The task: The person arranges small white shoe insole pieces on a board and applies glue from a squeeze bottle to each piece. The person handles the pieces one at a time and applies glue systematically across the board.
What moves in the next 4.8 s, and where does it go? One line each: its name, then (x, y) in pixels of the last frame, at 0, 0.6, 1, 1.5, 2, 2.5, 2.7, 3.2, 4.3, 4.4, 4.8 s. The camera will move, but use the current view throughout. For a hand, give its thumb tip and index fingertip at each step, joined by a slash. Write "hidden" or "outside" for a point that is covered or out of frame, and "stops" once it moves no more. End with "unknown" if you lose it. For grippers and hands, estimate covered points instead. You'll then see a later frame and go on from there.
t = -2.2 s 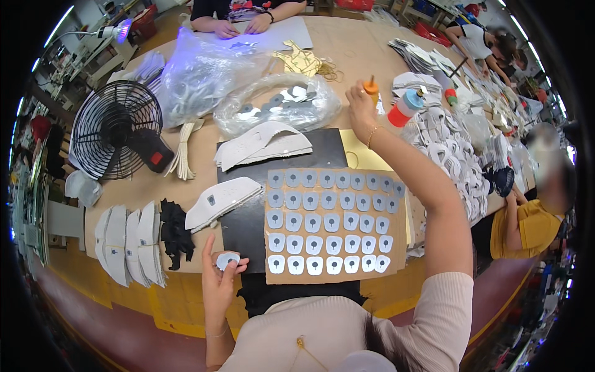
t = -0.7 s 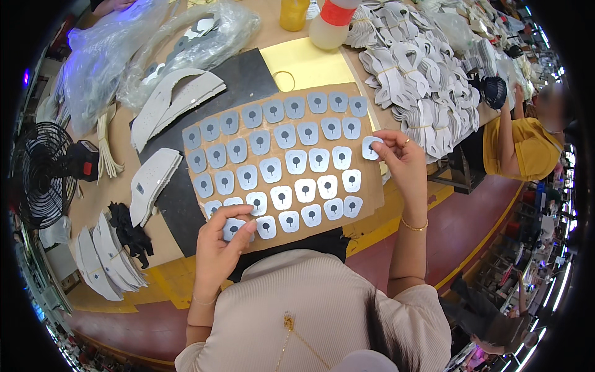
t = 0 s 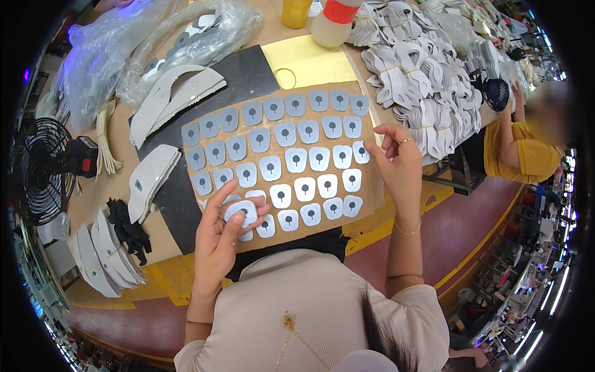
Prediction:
brown cardboard sheet with rows of patches: (281, 166) (281, 166) (281, 166) (281, 166) (281, 166) (281, 166) (280, 166) (254, 174) (247, 167) (245, 168) (240, 167)
small grey patch with tree logo: (362, 153) (336, 148) (315, 144) stops
small grey patch with tree logo: hidden (361, 143) (375, 126) (369, 127) (324, 116) stops
small grey patch with tree logo: hidden (244, 215) (238, 217) (239, 215) (288, 208) (398, 165) (400, 162) (382, 162) (337, 140) stops
left hand: (243, 211)/(242, 185) (262, 208)/(260, 202) (255, 210)/(251, 198) (254, 209)/(251, 192) (277, 211)/(255, 154) (174, 214)/(164, 192) (177, 211)/(174, 189) (152, 228)/(147, 204) (155, 220)/(146, 202) (153, 221)/(143, 205) (144, 232)/(141, 218)
right hand: (368, 147)/(376, 137) (358, 146)/(363, 142) (375, 121)/(380, 126) (369, 123)/(383, 124) (287, 221)/(291, 205) (402, 159)/(397, 159) (404, 158)/(400, 153) (386, 154)/(380, 153) (342, 133)/(356, 110) (350, 123)/(369, 97) (177, 42)/(175, 38)

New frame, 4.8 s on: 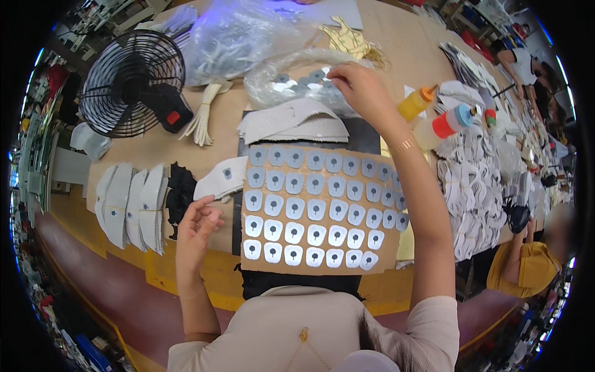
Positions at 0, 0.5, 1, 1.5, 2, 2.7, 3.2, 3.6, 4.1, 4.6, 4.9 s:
small grey patch with tree logo: hidden hidden hidden hidden (356, 223) (418, 248) (394, 240) stops
small grey patch with tree logo: hidden hidden hidden hidden hidden hidden hidden hidden (340, 266) (401, 266) (388, 264)
left hand: (215, 213)/(214, 199) (197, 216)/(196, 204) (246, 197)/(263, 172) (325, 215)/(347, 212) (313, 192)/(335, 187) (280, 266)/(289, 268) (276, 264)/(285, 265) (268, 249)/(286, 246) (337, 262)/(346, 251) (323, 259)/(333, 267) (328, 265)/(336, 271)
right hand: (335, 82)/(333, 75) (311, 84)/(316, 76) (319, 93)/(320, 78) (336, 235)/(344, 205) (359, 234)/(366, 223) (418, 248)/(419, 239) (397, 240)/(402, 233) (398, 239)/(404, 231) (339, 274)/(342, 267) (402, 265)/(407, 260) (392, 265)/(396, 262)

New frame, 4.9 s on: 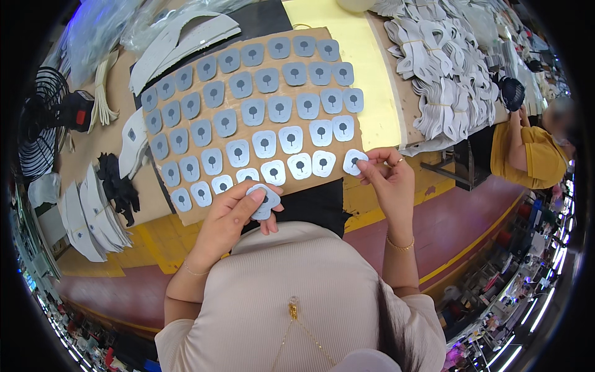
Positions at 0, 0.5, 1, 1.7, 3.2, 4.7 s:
small grey patch with tree logo: (263, 199) (262, 199) (310, 198) (370, 132) (361, 130) (364, 131)
small grey patch with tree logo: hidden hidden (289, 217) (282, 209) (278, 206) (365, 156)
left hand: (259, 190)/(279, 193) (257, 191)/(278, 190) (296, 206)/(308, 183) (299, 213)/(303, 204) (294, 210)/(299, 198) (282, 203)/(292, 188)
right hand: (360, 162)/(364, 157) (353, 157)/(358, 147) (312, 202)/(312, 187) (371, 131)/(371, 124) (357, 129)/(362, 115) (363, 156)/(369, 145)

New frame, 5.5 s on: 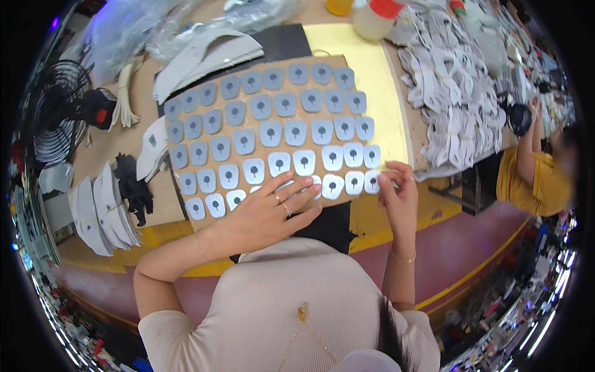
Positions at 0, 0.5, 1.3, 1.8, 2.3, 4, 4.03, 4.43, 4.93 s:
large squeeze bottle with red label and blue top: (380, 14) (380, 14) (380, 14) (380, 14) (380, 14) (380, 14) (380, 14) (387, 7) (406, 32)
left hand: (294, 219)/(314, 208) (165, 194)/(160, 180) (167, 175)/(162, 159) (165, 176)/(160, 159) (170, 170)/(165, 151) (168, 184)/(164, 168) (168, 184)/(163, 168) (160, 188)/(153, 172) (165, 194)/(172, 186)
right hand: (379, 177)/(386, 166) (365, 60)/(361, 48) outside outside (385, 63)/(391, 65) (382, 76)/(385, 57) (382, 74)/(386, 54) (422, 9)/(406, 8) (415, 52)/(423, 32)

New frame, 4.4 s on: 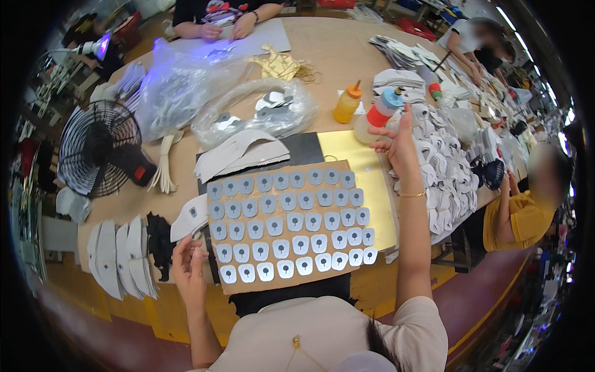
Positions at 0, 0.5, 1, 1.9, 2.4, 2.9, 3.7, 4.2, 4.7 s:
large squeeze bottle with red label and blue top: (378, 115) (388, 143) (433, 203) (453, 233) (464, 239) (467, 245) stops
left hand: (197, 251)/(191, 237) (196, 257)/(201, 252) (232, 223)/(232, 207) (257, 192)/(269, 173) (288, 199)/(299, 180) (307, 210)/(318, 191) (290, 221)/(305, 203) (282, 250)/(292, 233) (270, 231)/(283, 206)
right hand: (404, 115)/(392, 112) (397, 157)/(403, 137) (419, 204)/(440, 167) (437, 236)/(462, 197) (450, 251)/(476, 204) (443, 256)/(482, 212) (449, 259)/(478, 212) (453, 257)/(479, 215) (456, 260)/(479, 219)

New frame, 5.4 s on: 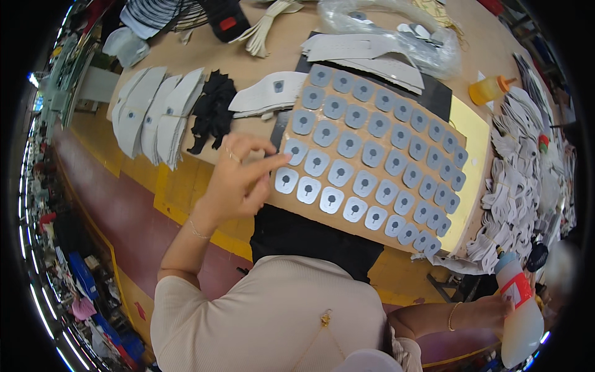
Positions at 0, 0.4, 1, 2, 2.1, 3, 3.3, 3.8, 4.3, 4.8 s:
large squeeze bottle with red label and blue top: (519, 305) (523, 293) (521, 293) (518, 297) (517, 302) (517, 260) (518, 258) (514, 259) (502, 235) (508, 242)
left hand: (262, 177)/(288, 157) (268, 207)/(286, 191) (283, 198)/(289, 180) (271, 181)/(268, 161) (266, 178)/(263, 159) (262, 145)/(262, 133) (264, 145)/(267, 136) (246, 141)/(252, 133) (271, 173)/(265, 140) (253, 171)/(258, 137)
right hand: (513, 297)/(525, 302) (513, 298)/(538, 287) (515, 302)/(533, 276) (513, 307)/(533, 281) (511, 307)/(531, 281) (528, 283)/(527, 245) (530, 279)/(528, 243) (523, 277)/(525, 249) (491, 231)/(506, 229) (493, 229)/(517, 230)

